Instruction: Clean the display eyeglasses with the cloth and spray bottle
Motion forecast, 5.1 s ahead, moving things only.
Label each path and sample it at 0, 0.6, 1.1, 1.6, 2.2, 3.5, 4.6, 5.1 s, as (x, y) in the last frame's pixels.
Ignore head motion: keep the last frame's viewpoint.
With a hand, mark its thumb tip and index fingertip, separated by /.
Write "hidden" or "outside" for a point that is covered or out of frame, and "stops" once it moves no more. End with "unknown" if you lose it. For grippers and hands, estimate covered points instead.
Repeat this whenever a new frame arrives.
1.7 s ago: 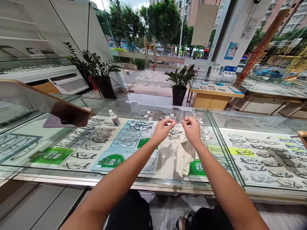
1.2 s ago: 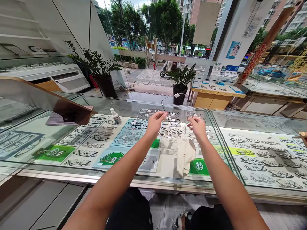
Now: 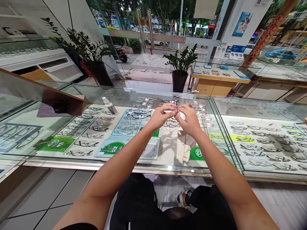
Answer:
thin metal-frame eyeglasses: (177, 109) (187, 105) (189, 100) (192, 102) (175, 111) (180, 110) (193, 97) (196, 99)
small white spray bottle: (110, 106) (110, 106) (107, 107) (133, 95) (159, 110) (161, 106) (111, 105) (113, 106)
left hand: (178, 112)/(177, 113) (116, 89)/(118, 89) (116, 104)/(105, 102) (141, 91)/(139, 94) (158, 98)/(163, 114) (161, 98)/(164, 109) (117, 104)/(111, 105) (173, 111)/(172, 112)
right hand: (174, 113)/(173, 114) (183, 106)/(177, 109) (189, 103)/(183, 105) (188, 103)/(184, 106) (177, 109)/(176, 115) (186, 103)/(183, 108) (193, 100)/(190, 104) (197, 98)/(195, 102)

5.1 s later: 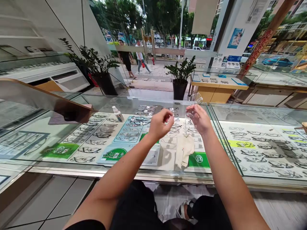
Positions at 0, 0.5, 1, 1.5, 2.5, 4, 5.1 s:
thin metal-frame eyeglasses: (193, 106) (191, 105) (190, 106) (191, 106) (170, 116) stops
beige cleaning cloth: (184, 150) (185, 150) (185, 149) (175, 128) (169, 115) (175, 117) (173, 115)
left hand: (172, 117)/(171, 118) (185, 144)/(177, 144) (183, 142)/(178, 144) (171, 118)/(168, 119) (168, 109)/(165, 111) (175, 117)/(173, 116) (173, 118)/(174, 114)
right hand: (194, 106)/(192, 109) (191, 105)/(190, 109) (190, 106)/(189, 110) (190, 107)/(188, 111) (173, 119)/(173, 124) (171, 122)/(171, 126) (174, 119)/(173, 122)

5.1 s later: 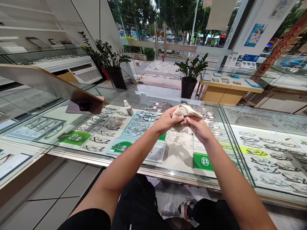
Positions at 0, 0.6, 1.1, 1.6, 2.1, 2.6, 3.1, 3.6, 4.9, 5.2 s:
thin metal-frame eyeglasses: (184, 115) (181, 117) (182, 116) (184, 118) (186, 117) (174, 125) (180, 111) (183, 113) (185, 118) (186, 117)
beige cleaning cloth: (186, 114) (185, 115) (184, 114) (185, 115) (179, 123) (172, 139) (178, 124) (181, 124) (185, 130) (187, 129)
left hand: (186, 117)/(186, 113) (186, 116)/(184, 116) (187, 117)/(184, 116) (183, 109)/(184, 115) (178, 109)/(179, 116) (179, 129)/(172, 134) (181, 116)/(180, 117) (186, 118)/(185, 119) (189, 121)/(188, 124) (191, 123)/(189, 123)
right hand: (186, 118)/(184, 121) (184, 120)/(182, 122) (185, 119)/(184, 120) (187, 117)/(185, 121) (193, 122)/(192, 126) (186, 131)/(187, 137) (196, 107)/(190, 109) (194, 110)/(199, 124) (188, 115)/(188, 119) (189, 115)/(189, 118)

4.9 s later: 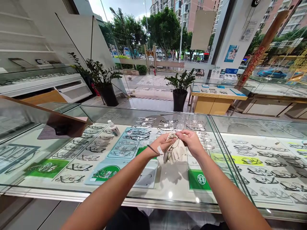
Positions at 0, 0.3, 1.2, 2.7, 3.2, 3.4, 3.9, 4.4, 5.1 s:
thin metal-frame eyeglasses: (174, 136) (175, 135) (184, 148) (175, 136) (172, 141) (171, 142) (171, 142) (171, 142) (171, 139)
beige cleaning cloth: (175, 150) (176, 148) (178, 166) (173, 146) (168, 141) (168, 140) (166, 144) stops
left hand: (178, 140)/(178, 142) (180, 142)/(179, 141) (184, 159)/(181, 158) (175, 134)/(174, 141) (167, 127)/(173, 134) (168, 129)/(171, 134) (172, 140)/(172, 137) (173, 138)/(173, 136) (172, 138)/(172, 134)
right hand: (176, 133)/(178, 136) (178, 133)/(178, 135) (191, 153)/(186, 154) (179, 130)/(179, 133) (175, 135)/(176, 139) (172, 139)/(175, 142) (173, 141)/(177, 143) (172, 141)/(178, 144) (174, 139)/(177, 142)

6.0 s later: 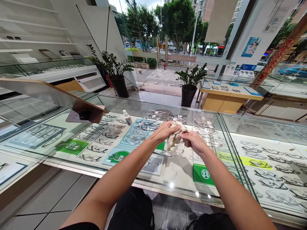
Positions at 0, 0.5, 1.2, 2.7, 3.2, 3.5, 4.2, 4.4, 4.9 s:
thin metal-frame eyeglasses: (177, 136) (179, 135) (178, 136) (177, 146) (172, 142) (180, 125) (179, 124) (181, 127) (181, 128)
beige cleaning cloth: (175, 137) (176, 133) (175, 135) (165, 146) (166, 153) (170, 136) (173, 133) (174, 137) (175, 139)
left hand: (182, 128)/(181, 129) (182, 130)/(181, 127) (183, 127)/(181, 129) (173, 136)/(168, 144) (168, 149)/(173, 149) (175, 130)/(177, 130) (183, 130)/(181, 129) (185, 131)/(182, 131) (186, 133)/(182, 132)
right hand: (179, 135)/(182, 139) (180, 134)/(184, 138) (179, 136)/(182, 138) (187, 152)/(196, 159) (175, 147)/(182, 155) (182, 127)/(187, 130) (182, 123)/(183, 124) (183, 126)/(182, 126) (185, 126)/(183, 127)

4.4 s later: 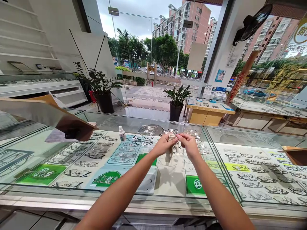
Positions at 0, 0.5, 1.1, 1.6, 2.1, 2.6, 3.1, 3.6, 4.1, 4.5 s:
thin metal-frame eyeglasses: (175, 137) (176, 139) (177, 138) (177, 138) (178, 137) (177, 138) (177, 139) (184, 132) (190, 128) (192, 128)
beige cleaning cloth: (170, 146) (171, 148) (172, 149) (173, 149) (174, 150) (174, 150) (174, 150) (171, 140) (163, 135) (144, 163)
left hand: (179, 140)/(176, 141) (180, 141)/(176, 142) (178, 137)/(176, 142) (180, 138)/(177, 143) (178, 136)/(176, 142) (179, 138)/(177, 143) (180, 139)/(176, 142) (171, 131)/(173, 135) (171, 134)/(165, 140) (153, 151)/(146, 154)
right hand: (177, 136)/(176, 137) (178, 136)/(177, 137) (178, 136)/(177, 138) (179, 136)/(178, 137) (179, 135)/(178, 137) (179, 136)/(178, 138) (178, 136)/(177, 138) (189, 130)/(187, 131) (193, 128)/(192, 130) (192, 129)/(190, 131)

